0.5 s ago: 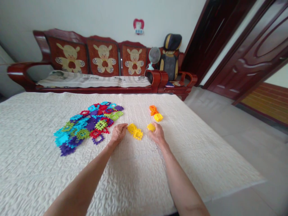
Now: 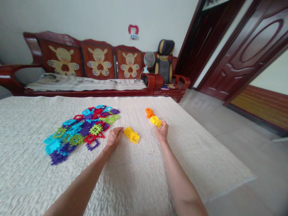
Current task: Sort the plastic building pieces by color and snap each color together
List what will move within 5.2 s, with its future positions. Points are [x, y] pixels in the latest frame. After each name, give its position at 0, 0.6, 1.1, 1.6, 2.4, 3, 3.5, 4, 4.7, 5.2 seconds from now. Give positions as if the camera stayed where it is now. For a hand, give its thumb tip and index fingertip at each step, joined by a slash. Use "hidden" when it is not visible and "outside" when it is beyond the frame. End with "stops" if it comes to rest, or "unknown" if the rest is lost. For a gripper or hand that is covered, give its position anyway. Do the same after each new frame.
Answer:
yellow square frame piece: [135, 139] [135, 139] [135, 139] [135, 137] [135, 135] [143, 132] [144, 131] [157, 122] stops
right hand: [155, 126]/[161, 120] [154, 125]/[159, 119] [155, 124]/[159, 118] [134, 142]/[133, 133] [137, 139]/[137, 131] [139, 133]/[144, 130] [143, 133]/[144, 127] [155, 124]/[159, 118] [148, 129]/[147, 125] [129, 141]/[132, 134]

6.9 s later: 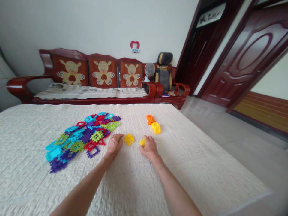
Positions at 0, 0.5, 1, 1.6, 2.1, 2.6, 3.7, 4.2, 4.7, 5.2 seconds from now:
yellow gear piece: [142, 142] [158, 129] [158, 129] [157, 130] [157, 130] [157, 130] hidden hidden hidden hidden
yellow square frame piece: [129, 139] [129, 139] [129, 139] [129, 139] [137, 138] [141, 139] [156, 130] stops
left hand: [120, 139]/[124, 136] [120, 139]/[124, 136] [120, 139]/[124, 137] [121, 139]/[125, 136] [121, 140]/[126, 137] [121, 139]/[126, 137] [122, 139]/[126, 138] [122, 139]/[126, 138] [123, 140]/[127, 138] [127, 142]/[128, 141]
right hand: [143, 145]/[143, 138] [156, 130]/[163, 124] [156, 131]/[161, 125] [129, 147]/[128, 137] [138, 138]/[137, 132] [145, 139]/[142, 131] [153, 132]/[157, 125] [157, 133]/[161, 127] [132, 144]/[133, 137] [131, 143]/[131, 138]

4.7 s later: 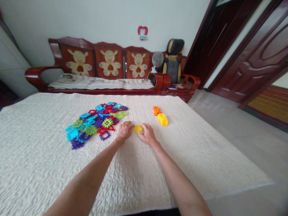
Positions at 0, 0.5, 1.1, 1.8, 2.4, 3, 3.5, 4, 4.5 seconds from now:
yellow solid square piece: [138, 128] [138, 128] [140, 127] [167, 122] [165, 121] stops
green gear piece: [108, 122] [108, 122] [108, 122] [108, 122] [108, 122] [108, 122] [108, 122] [106, 120] [115, 120]
left hand: [131, 128]/[135, 126] [134, 130]/[136, 129] [135, 131]/[136, 130] [135, 130]/[137, 130] [134, 130]/[137, 130] [132, 129]/[136, 129] [132, 128]/[136, 128] [113, 121]/[111, 116] [120, 122]/[117, 117]
right hand: [139, 132]/[140, 126] [138, 130]/[138, 127] [137, 130]/[141, 123] [165, 123]/[170, 119] [162, 122]/[167, 119] [147, 122]/[148, 116] [146, 119]/[146, 117] stops

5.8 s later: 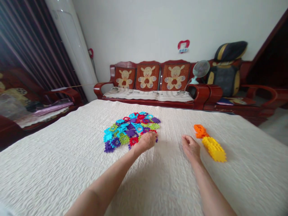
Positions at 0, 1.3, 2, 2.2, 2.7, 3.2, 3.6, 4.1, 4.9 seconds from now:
green square frame piece: [113, 127] [113, 127] [156, 133] [161, 136] [166, 136] [166, 136] [166, 136] [166, 136] hidden
green plastic building piece: hidden hidden hidden hidden hidden [115, 125] [117, 123] [145, 126] [166, 135]
left hand: [156, 137]/[157, 139] [115, 125]/[114, 124] [157, 139]/[158, 132] [160, 140]/[160, 138] [151, 128]/[150, 127] [114, 126]/[114, 123] [115, 124]/[115, 121] [142, 125]/[144, 122] [114, 134]/[116, 133]

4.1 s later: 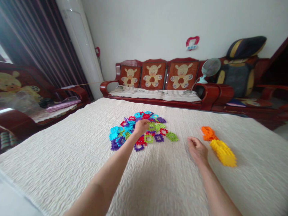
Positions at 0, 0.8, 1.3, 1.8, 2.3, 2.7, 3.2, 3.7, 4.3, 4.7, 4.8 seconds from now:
green plastic building piece: [151, 125] [172, 135] [172, 135] [172, 135] [172, 135] hidden hidden hidden hidden hidden hidden
green plastic building piece: hidden [122, 129] [123, 130] [125, 125] [164, 126] [172, 135] [172, 135] [172, 135] [172, 135] hidden hidden
green plastic building piece: hidden hidden hidden hidden hidden hidden hidden [124, 124] [170, 134] [177, 135] [178, 134]
left hand: [147, 125]/[149, 122] [120, 132]/[122, 132] [120, 132]/[121, 132] [125, 123]/[125, 123] [165, 129]/[164, 127] [127, 128]/[128, 129] unknown

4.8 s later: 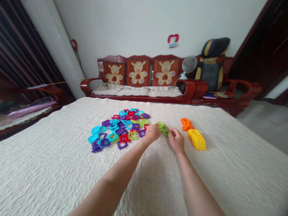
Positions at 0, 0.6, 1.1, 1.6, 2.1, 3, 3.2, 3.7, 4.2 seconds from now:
green square frame piece: hidden hidden [139, 111] [157, 119] [159, 125] [159, 125] hidden hidden hidden
green plastic building piece: hidden hidden hidden hidden [138, 119] [153, 119] [161, 125] stops
green square frame piece: hidden [145, 122] [145, 122] [145, 122] [145, 122] hidden hidden [145, 122] [146, 116]
left hand: [157, 129]/[159, 127] [144, 118]/[142, 114] [138, 114]/[140, 110] [155, 122]/[154, 116] [137, 120]/[135, 118] [153, 120]/[151, 114] [156, 118]/[153, 113] [143, 127]/[144, 123] [145, 122]/[146, 119]

